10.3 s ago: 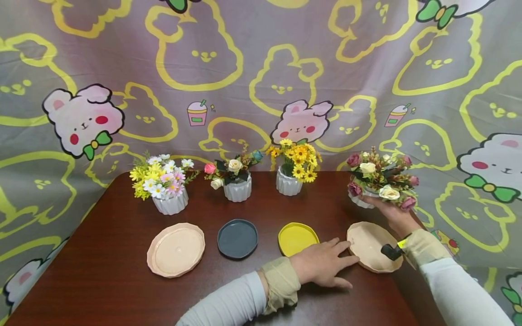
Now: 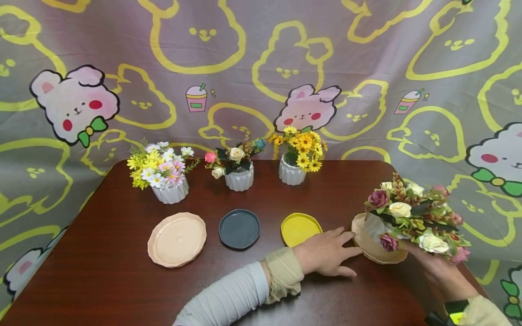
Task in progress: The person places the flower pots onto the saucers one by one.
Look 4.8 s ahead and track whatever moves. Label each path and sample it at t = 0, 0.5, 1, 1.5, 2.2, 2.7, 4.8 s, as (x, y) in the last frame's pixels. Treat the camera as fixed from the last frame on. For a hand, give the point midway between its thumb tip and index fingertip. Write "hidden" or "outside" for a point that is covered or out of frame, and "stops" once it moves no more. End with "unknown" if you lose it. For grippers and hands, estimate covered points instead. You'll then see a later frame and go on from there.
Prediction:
white pot of cream and mauve roses: (405, 223) (405, 222) (404, 223) (403, 224) (402, 225) (402, 226) (395, 226)
right hand: (405, 223) (405, 223) (403, 226) (405, 225) (401, 227) (400, 229) (393, 228)

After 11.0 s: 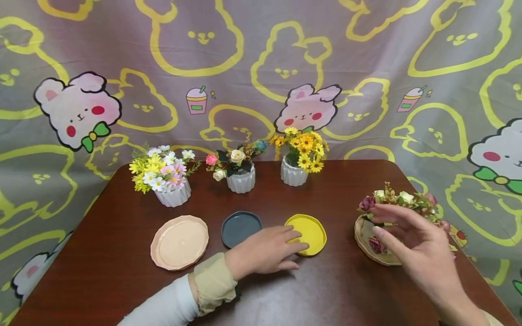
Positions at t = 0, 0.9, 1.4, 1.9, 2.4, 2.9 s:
left hand: (303, 258) (292, 264) (287, 264) stops
right hand: (376, 218) (304, 188) (306, 188) (300, 180) (295, 172) (293, 169)

